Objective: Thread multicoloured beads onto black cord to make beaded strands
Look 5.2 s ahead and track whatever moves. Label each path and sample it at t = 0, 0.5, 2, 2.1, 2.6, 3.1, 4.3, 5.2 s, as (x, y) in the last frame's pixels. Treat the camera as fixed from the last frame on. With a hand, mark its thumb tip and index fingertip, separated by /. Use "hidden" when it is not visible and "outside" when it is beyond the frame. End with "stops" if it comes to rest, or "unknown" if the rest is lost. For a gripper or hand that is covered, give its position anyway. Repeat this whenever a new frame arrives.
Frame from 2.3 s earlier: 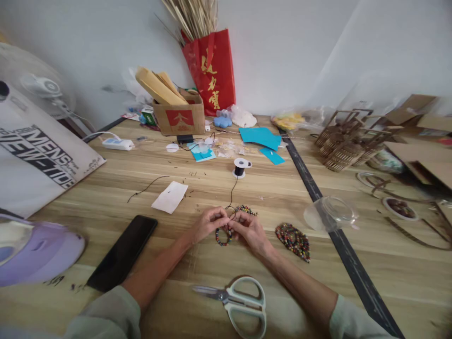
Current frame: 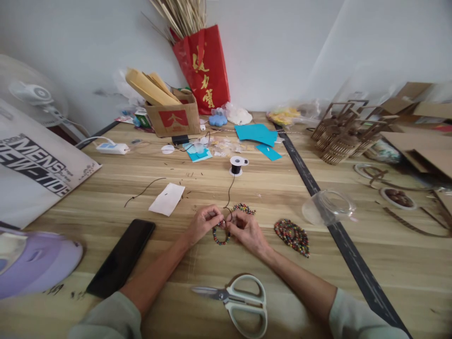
multicoloured bead bracelet: (221, 234) (221, 235) (223, 232) (222, 233) (222, 234) (226, 231) (226, 229) (231, 229)
left hand: (227, 217)/(221, 222) (227, 218)/(221, 222) (226, 220)/(223, 224) (226, 220)/(223, 225) (225, 219)/(225, 221) (226, 223)/(229, 221) (225, 218)/(225, 222) (228, 226)/(231, 231)
right hand: (224, 224)/(228, 227) (225, 224)/(228, 229) (227, 221)/(228, 223) (227, 221)/(228, 224) (227, 222)/(229, 224) (228, 220)/(229, 221) (228, 214)/(230, 222) (228, 216)/(233, 224)

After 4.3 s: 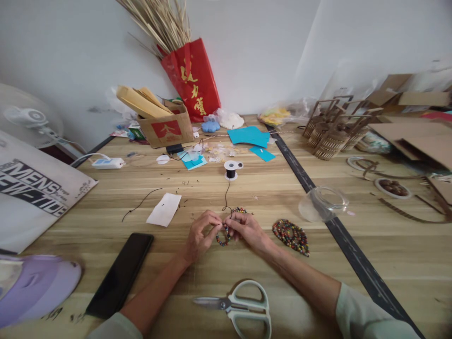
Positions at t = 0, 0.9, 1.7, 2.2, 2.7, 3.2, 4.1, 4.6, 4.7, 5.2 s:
multicoloured bead bracelet: (223, 235) (228, 235) (223, 241) (223, 244) (223, 243) (223, 243) (224, 249) (224, 245) stops
left hand: (221, 225)/(221, 229) (225, 233)/(228, 237) (225, 225)/(221, 226) (225, 228)/(215, 225) (226, 230)/(221, 228) (226, 228)/(223, 230) (226, 233)/(223, 237) (227, 229)/(220, 234) stops

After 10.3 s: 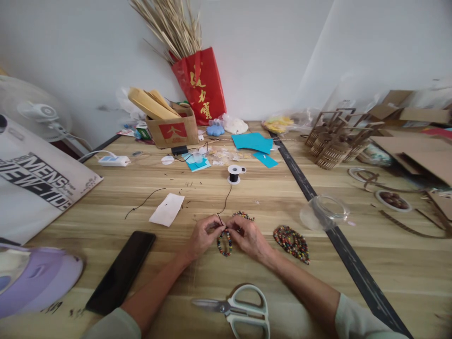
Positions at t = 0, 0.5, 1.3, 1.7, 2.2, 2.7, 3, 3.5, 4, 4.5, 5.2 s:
multicoloured bead bracelet: (224, 243) (224, 241) (222, 235) (222, 236) (225, 234) (222, 234) (223, 235) (222, 233) stops
right hand: (230, 230)/(227, 232) (232, 229)/(230, 233) (231, 229)/(229, 233) (229, 230)/(229, 234) (232, 234)/(232, 241) (229, 231)/(231, 237) (229, 232)/(231, 238) (229, 233)/(231, 240) (230, 231)/(231, 238) (232, 234)/(235, 241) (227, 229)/(228, 232)

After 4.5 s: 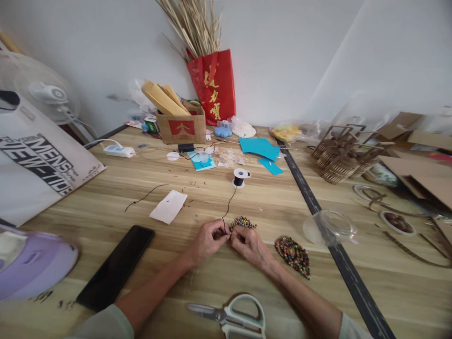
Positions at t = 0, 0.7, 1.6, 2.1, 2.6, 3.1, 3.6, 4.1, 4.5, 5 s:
black cord: (228, 209) (228, 208) (228, 208) (230, 208) (231, 207) (234, 208) (236, 208) stops
left hand: (228, 236)/(228, 236) (229, 232)/(224, 230) (227, 234)/(233, 234) (226, 231)/(226, 235) (227, 233)/(227, 234) (229, 235)/(227, 234) (229, 237)/(231, 241) (230, 229)/(226, 230) stops
right hand: (234, 239)/(236, 246) (229, 233)/(230, 236) (231, 240)/(223, 243) (231, 236)/(227, 239) (232, 236)/(229, 240) (233, 237)/(229, 240) (233, 237)/(230, 239) (236, 230)/(233, 229) (236, 229)/(235, 232) (232, 229)/(232, 232)

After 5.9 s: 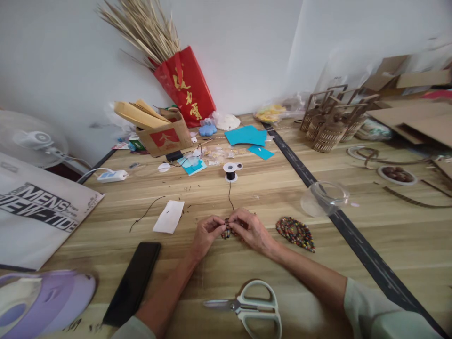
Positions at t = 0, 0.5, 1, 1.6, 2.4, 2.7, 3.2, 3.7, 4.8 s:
left hand: (229, 227)/(224, 228) (226, 224)/(223, 226) (227, 225)/(223, 228) (230, 228)/(225, 230) (227, 229)/(229, 233) (227, 230)/(231, 234) (228, 233)/(233, 232) (229, 233)/(233, 234) (228, 228)/(227, 233)
right hand: (230, 223)/(230, 227) (233, 225)/(229, 218) (230, 224)/(229, 226) (231, 230)/(226, 232) (231, 227)/(231, 232) stops

